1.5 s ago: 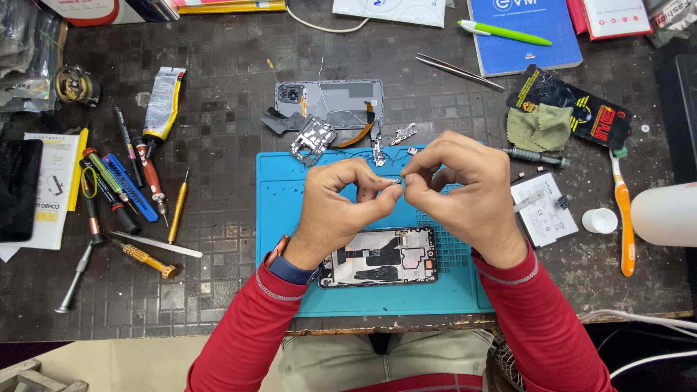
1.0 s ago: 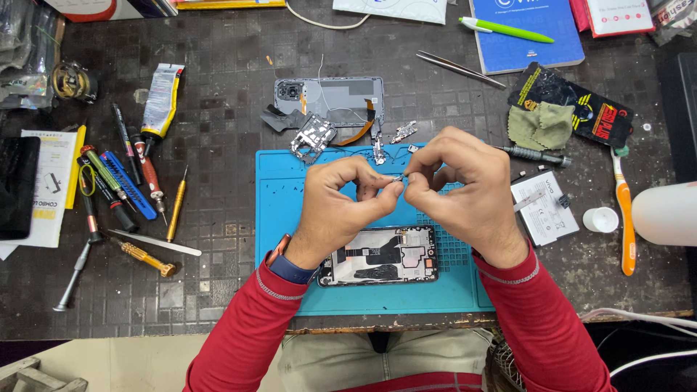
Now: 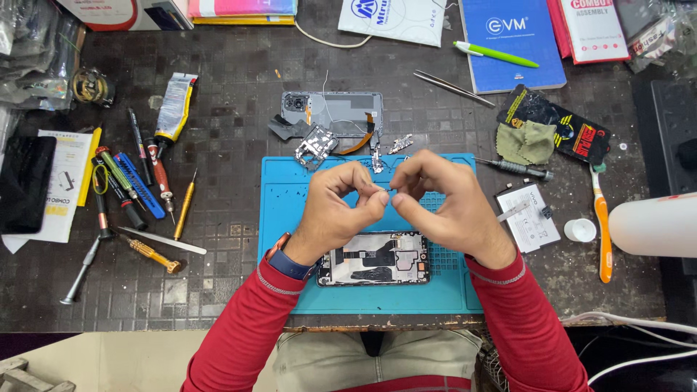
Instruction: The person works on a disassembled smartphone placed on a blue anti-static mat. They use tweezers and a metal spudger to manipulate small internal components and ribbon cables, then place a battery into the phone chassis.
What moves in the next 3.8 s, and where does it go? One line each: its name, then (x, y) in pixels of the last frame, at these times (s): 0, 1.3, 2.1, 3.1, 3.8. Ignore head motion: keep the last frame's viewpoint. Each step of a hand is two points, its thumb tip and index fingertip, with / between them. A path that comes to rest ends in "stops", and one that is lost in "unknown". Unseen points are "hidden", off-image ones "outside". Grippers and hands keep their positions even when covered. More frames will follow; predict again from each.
opened phone chassis: (374, 259) (377, 261) (382, 212) (386, 249) (385, 258)
tiny phone component: (390, 192) (440, 163) hidden hidden hidden
left hand: (384, 198)/(363, 201) (401, 294)/(395, 229) (408, 228)/(368, 169) (398, 242)/(417, 217) (402, 259)/(409, 218)
right hand: (396, 198)/(400, 185) (443, 154)/(447, 144) (422, 156)/(415, 155) (563, 121)/(566, 122) (511, 228)/(513, 209)

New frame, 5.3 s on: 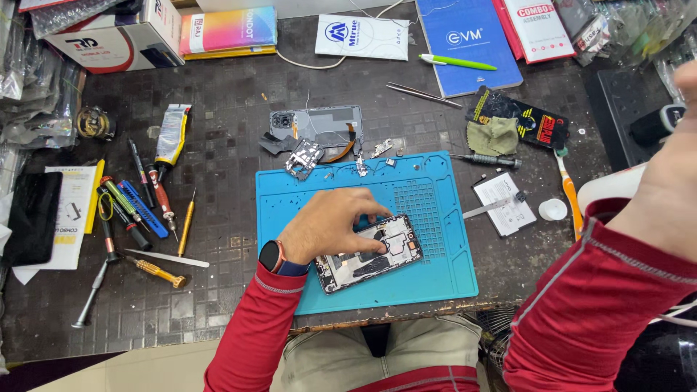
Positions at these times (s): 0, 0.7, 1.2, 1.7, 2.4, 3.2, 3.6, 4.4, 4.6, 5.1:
opened phone chassis: (368, 254) (368, 257) (368, 257) (368, 257) (368, 257) (368, 257) (371, 259) (369, 264) (369, 267) (367, 276)
black-screen smartphone in clear case: hidden (367, 142) (247, 96) (142, 78) (147, 83) (211, 115) stops
flat metal spudger: (487, 208) (487, 208) (487, 208) (487, 208) (487, 208) (487, 208) (472, 213) hidden hidden hidden
left hand: (386, 251)/(387, 216) (323, 149)/(332, 135) (197, 111)/(209, 106) (103, 92)/(104, 90) (96, 77)/(113, 90) (254, 128)/(242, 120) (379, 239)/(368, 229) (370, 246)/(378, 236) (369, 249)/(377, 237) (369, 246)/(369, 232)
right hand: (696, 98)/(674, 86) (390, 181)/(386, 168) (419, 169)/(415, 169) (423, 172)/(421, 173) (506, 167)/(482, 168) (532, 167)/(535, 162) (479, 232)/(477, 222) (409, 244)/(409, 237) (405, 243)/(402, 235) (406, 246)/(400, 237)

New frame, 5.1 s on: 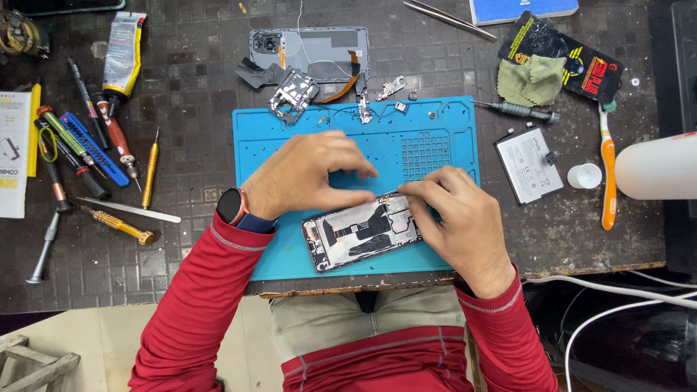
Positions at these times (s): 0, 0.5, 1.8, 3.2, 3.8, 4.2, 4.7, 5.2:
left hand: (368, 198)/(368, 180) (334, 146)/(327, 118) (377, 209)/(370, 185) (368, 211)/(381, 199) stops
right hand: (412, 199)/(407, 188) (420, 198)/(420, 188) (419, 206)/(419, 196) (414, 213)/(406, 204) (418, 218)/(404, 204) (417, 216)/(405, 204) (411, 213)/(407, 205) (411, 218)/(409, 209)

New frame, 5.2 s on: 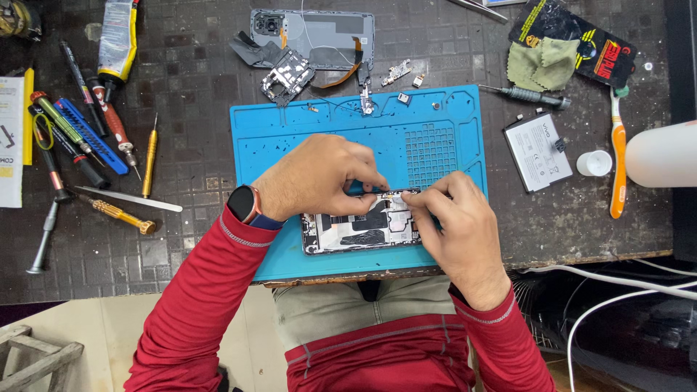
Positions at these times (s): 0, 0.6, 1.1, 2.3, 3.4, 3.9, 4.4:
flat metal spudger: hidden hidden hidden (422, 194) (415, 194) (406, 195) (400, 196)

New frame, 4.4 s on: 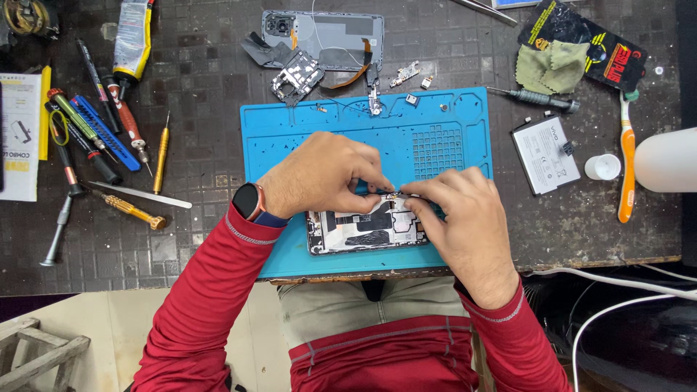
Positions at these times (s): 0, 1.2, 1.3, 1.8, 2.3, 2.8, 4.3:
opened phone chassis: (369, 222) (368, 225) (365, 223) (352, 222) (366, 218) stops
flat metal spudger: (407, 196) (410, 199) (417, 198) (447, 190) (416, 196) (403, 196) (404, 194)
left hand: (376, 204)/(386, 193) (370, 203)/(384, 188) (368, 201)/(382, 188) (368, 207)/(379, 189) (374, 200)/(390, 180) stops
right hand: (408, 204)/(409, 190) (415, 210)/(416, 194) (419, 207)/(422, 191) (450, 202)/(453, 186) (420, 204)/(424, 191) (409, 207)/(416, 197) (407, 204)/(411, 191)

